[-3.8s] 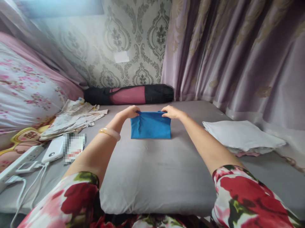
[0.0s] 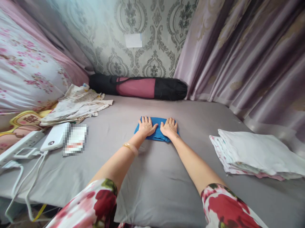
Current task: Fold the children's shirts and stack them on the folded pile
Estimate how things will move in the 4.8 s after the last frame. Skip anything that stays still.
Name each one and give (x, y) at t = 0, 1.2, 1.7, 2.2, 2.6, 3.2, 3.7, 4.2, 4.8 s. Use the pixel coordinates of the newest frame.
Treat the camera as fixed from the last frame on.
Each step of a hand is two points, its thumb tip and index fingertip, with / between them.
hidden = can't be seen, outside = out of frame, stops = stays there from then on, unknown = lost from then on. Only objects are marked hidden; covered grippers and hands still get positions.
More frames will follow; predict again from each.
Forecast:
left hand: (157, 123)/(149, 117) (155, 126)/(150, 120) (154, 126)/(149, 120) (144, 127)/(143, 122) (145, 128)/(142, 122) (142, 126)/(141, 121) (136, 126)/(139, 120) (134, 122)/(136, 119) (131, 120)/(135, 119)

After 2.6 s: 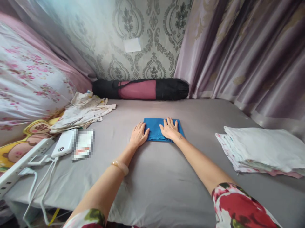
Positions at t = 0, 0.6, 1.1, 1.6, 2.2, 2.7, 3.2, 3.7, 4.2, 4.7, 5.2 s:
left hand: (148, 129)/(146, 124) (146, 127)/(144, 123) (140, 128)/(142, 122) (138, 125)/(139, 121) (135, 123)/(138, 121) (146, 129)/(147, 123) (150, 131)/(149, 124) (150, 131)/(150, 125) (151, 131)/(150, 125) (143, 124)/(141, 127) (147, 126)/(144, 126)
right hand: (160, 124)/(164, 119) (153, 124)/(157, 118) (148, 124)/(152, 119) (141, 125)/(145, 119) (139, 129)/(140, 123) (148, 126)/(149, 120) (154, 125)/(156, 118) (156, 124)/(157, 119) (165, 125)/(168, 119) (181, 124)/(181, 128) (176, 126)/(178, 128)

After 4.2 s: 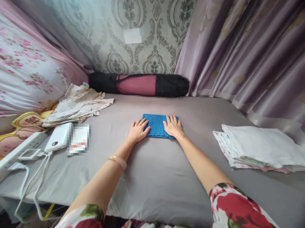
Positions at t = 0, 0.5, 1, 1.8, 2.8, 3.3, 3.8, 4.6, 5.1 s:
blue children's shirt: (160, 126) (167, 132) (173, 135) (239, 124) (293, 142) (285, 145) outside (283, 147) (260, 142)
left hand: (149, 128)/(149, 121) (142, 120)/(139, 123) (146, 122)/(143, 122) (197, 109)/(192, 109) (262, 133)/(256, 136) (260, 140)/(255, 143) (251, 143)/(249, 144) (221, 146)/(218, 134) (163, 138)/(164, 133)
right hand: (164, 122)/(167, 116) (180, 121)/(179, 125) (175, 122)/(177, 125) (241, 116)/(242, 123) outside (296, 141)/(295, 144) unknown

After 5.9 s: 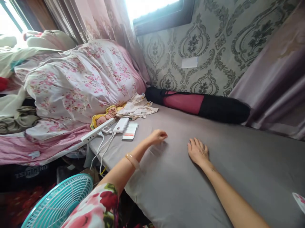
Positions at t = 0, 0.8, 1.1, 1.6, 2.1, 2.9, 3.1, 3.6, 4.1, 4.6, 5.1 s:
white patterned long-sleeve children's shirt: (139, 106) (139, 106) (139, 105) (146, 104) (176, 126) (190, 140) (217, 137) (211, 158) (208, 158) (215, 153) (216, 151)
right hand: (189, 144)/(190, 140) (190, 145)/(190, 140) (190, 144)/(191, 140) (189, 144)/(190, 139) (194, 144)/(194, 136) (216, 137)/(215, 139) (250, 136)/(253, 136) (232, 160)/(231, 162) (208, 146)/(204, 144) (232, 144)/(230, 146) (232, 142)/(230, 145)

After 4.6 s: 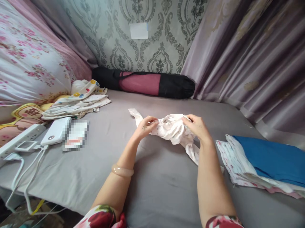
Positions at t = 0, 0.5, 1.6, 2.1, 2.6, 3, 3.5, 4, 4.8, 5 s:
white patterned long-sleeve children's shirt: (172, 130) (172, 129) (167, 135) (158, 117) (169, 97) (160, 96) (167, 98) (168, 134) (159, 143) (158, 139)
left hand: (159, 122)/(159, 121) (160, 122)/(160, 124) (150, 125)/(140, 129) (136, 75)/(127, 77) (142, 71)/(140, 73) (142, 66)/(142, 73) (136, 65)/(139, 74) (127, 72)/(126, 80) (145, 112)/(145, 113) (146, 110)/(145, 111)
right hand: (183, 119)/(182, 120) (182, 118)/(182, 120) (182, 128)/(186, 130) (204, 81)/(206, 86) (204, 67)/(201, 73) (202, 71)/(198, 75) (212, 70)/(210, 78) unknown

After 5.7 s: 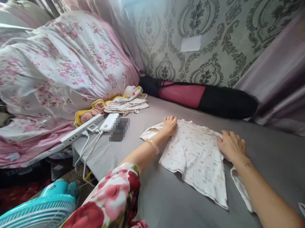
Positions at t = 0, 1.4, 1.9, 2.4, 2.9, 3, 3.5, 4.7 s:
left hand: (176, 124)/(176, 121) (146, 130)/(144, 130) (151, 134)/(147, 133) (143, 126)/(146, 126) (143, 122)/(139, 120) (142, 121)/(141, 118) (155, 120)/(155, 117) (201, 130)/(203, 128)
right hand: (218, 136)/(221, 133) (258, 187)/(260, 187) (248, 191)/(259, 200) (302, 199)/(296, 189) (296, 190)/(290, 184) (304, 190)/(291, 181) (273, 168)/(264, 165) (228, 139)/(226, 139)

